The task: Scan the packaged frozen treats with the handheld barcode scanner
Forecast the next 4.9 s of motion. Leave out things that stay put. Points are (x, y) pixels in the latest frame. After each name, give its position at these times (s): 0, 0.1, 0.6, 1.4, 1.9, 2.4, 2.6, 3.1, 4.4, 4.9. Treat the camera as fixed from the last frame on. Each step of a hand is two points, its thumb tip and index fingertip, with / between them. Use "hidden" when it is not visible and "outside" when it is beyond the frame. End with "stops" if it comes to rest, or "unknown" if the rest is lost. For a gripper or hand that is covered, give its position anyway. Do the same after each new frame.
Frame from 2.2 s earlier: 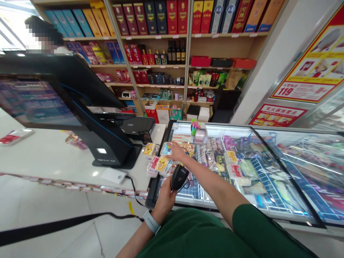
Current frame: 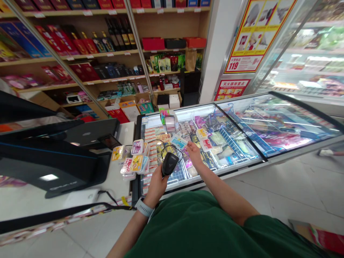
black handheld barcode scanner: (169, 163) (169, 163) (169, 163) (169, 165) (171, 166) (166, 166) (164, 167) (157, 173) (170, 164) (174, 165)
blue-label frozen treat tub: (179, 142) (179, 142) (177, 142) (205, 143) (204, 133) stops
purple-label frozen treat tub: (138, 147) (138, 147) (138, 147) (138, 147) (138, 147) (138, 147) (138, 147) (136, 146) (186, 143) (186, 146)
left hand: (168, 173)/(167, 163) (167, 172)/(166, 161) (167, 172)/(166, 162) (167, 174)/(167, 163) (168, 175)/(168, 165) (164, 176)/(164, 165) (162, 177)/(162, 166) (154, 186)/(153, 172) (167, 175)/(167, 163) (170, 175)/(171, 163)
right hand: (185, 146)/(186, 144) (185, 146)/(186, 144) (184, 146)/(185, 143) (208, 147)/(209, 148) (207, 134)/(209, 134) (204, 134)/(204, 135) (181, 138)/(181, 137) (132, 152)/(137, 139) (193, 142)/(189, 142) (193, 145)/(188, 145)

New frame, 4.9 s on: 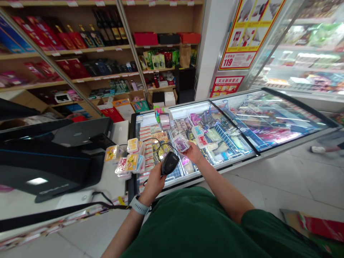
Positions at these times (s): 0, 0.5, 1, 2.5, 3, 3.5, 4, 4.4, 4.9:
black handheld barcode scanner: (169, 163) (168, 163) (168, 163) (158, 165) (147, 168) (145, 163) (147, 162) (149, 161) (171, 153)
purple-label frozen treat tub: (181, 143) (179, 144) (179, 144) (202, 141) stops
yellow-label frozen treat tub: (133, 145) (133, 145) (133, 145) (133, 145) (130, 145) (131, 143) (135, 141) (138, 139) (179, 137)
left hand: (165, 173)/(166, 161) (164, 173)/(165, 161) (164, 174)/(165, 162) (157, 175)/(156, 165) (147, 178)/(144, 167) (144, 175)/(142, 162) (146, 173)/(144, 160) (148, 171)/(148, 160) (168, 161)/(169, 152)
right hand: (188, 142)/(183, 142) (186, 143)/(182, 142) (186, 143)/(182, 142) (184, 142)/(184, 138) (132, 148)/(137, 135) (134, 147)/(136, 144) unknown

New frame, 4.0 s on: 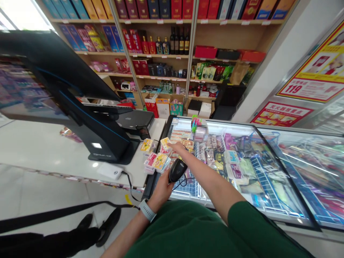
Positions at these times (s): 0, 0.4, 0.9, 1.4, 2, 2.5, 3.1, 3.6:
black handheld barcode scanner: (177, 171) (179, 170) (203, 172) (208, 173) (223, 163) (207, 174) (206, 173) (203, 173)
yellow-label frozen treat tub: (170, 143) (173, 143) (215, 158) (223, 169) (235, 175) (225, 175) (221, 174) (233, 177)
left hand: (174, 181)/(175, 167) (176, 180)/(178, 168) (198, 179)/(201, 170) (200, 177)/(206, 171) (211, 168)/(221, 163) (198, 178)/(205, 172) stops

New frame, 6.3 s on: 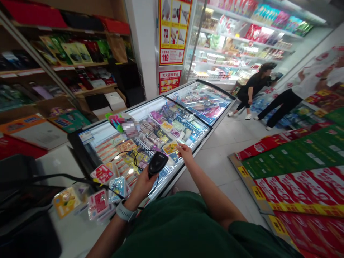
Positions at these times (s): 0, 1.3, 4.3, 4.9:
black handheld barcode scanner: (157, 163) (164, 162) (149, 168) (157, 167)
yellow-label frozen treat tub: (171, 148) (177, 142) (175, 133) (175, 133)
blue-label frozen treat tub: (117, 188) (117, 188) hidden (170, 146)
left hand: (158, 173)/(157, 164) (163, 172)/(163, 163) (149, 178)/(148, 167) (156, 177)/(155, 166)

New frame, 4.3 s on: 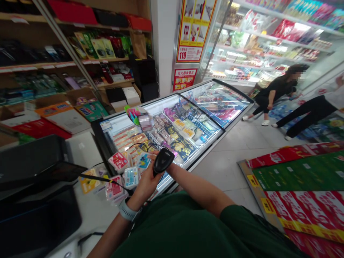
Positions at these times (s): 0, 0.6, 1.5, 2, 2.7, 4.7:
black handheld barcode scanner: (163, 161) (169, 162) (170, 158) (170, 159) (169, 160) (168, 162)
blue-label frozen treat tub: hidden (183, 143) (180, 141) (180, 140) (190, 128) (172, 133)
blue-label frozen treat tub: (131, 177) (131, 177) (131, 177) (131, 177) (131, 177) (162, 149)
left hand: (163, 171)/(162, 160) (169, 171)/(168, 160) (168, 168)/(167, 157) (167, 167)/(168, 158) (168, 169)/(167, 158) (167, 172)/(167, 160)

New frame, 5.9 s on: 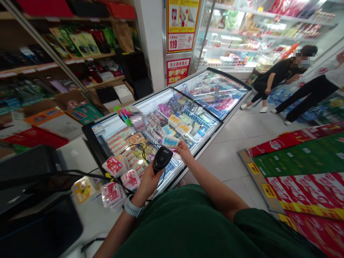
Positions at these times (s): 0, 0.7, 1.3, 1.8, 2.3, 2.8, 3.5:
black handheld barcode scanner: (162, 158) (153, 158) (151, 154) (150, 154) (148, 154) (151, 154) (156, 155)
blue-label frozen treat tub: (171, 142) (158, 136) (155, 138) (156, 136) (156, 138) stops
left hand: (163, 169)/(161, 161) (155, 168)/(152, 159) (153, 163)/(150, 157) (153, 163)/(149, 156) (152, 163)/(149, 157) (155, 163)/(152, 157) (156, 165)/(155, 157)
right hand: (174, 146)/(177, 144) (163, 140)/(166, 138) (161, 141)/(162, 139) (162, 140)/(164, 138) (163, 141)/(164, 139) (163, 141)/(164, 140) (163, 143)/(164, 142)

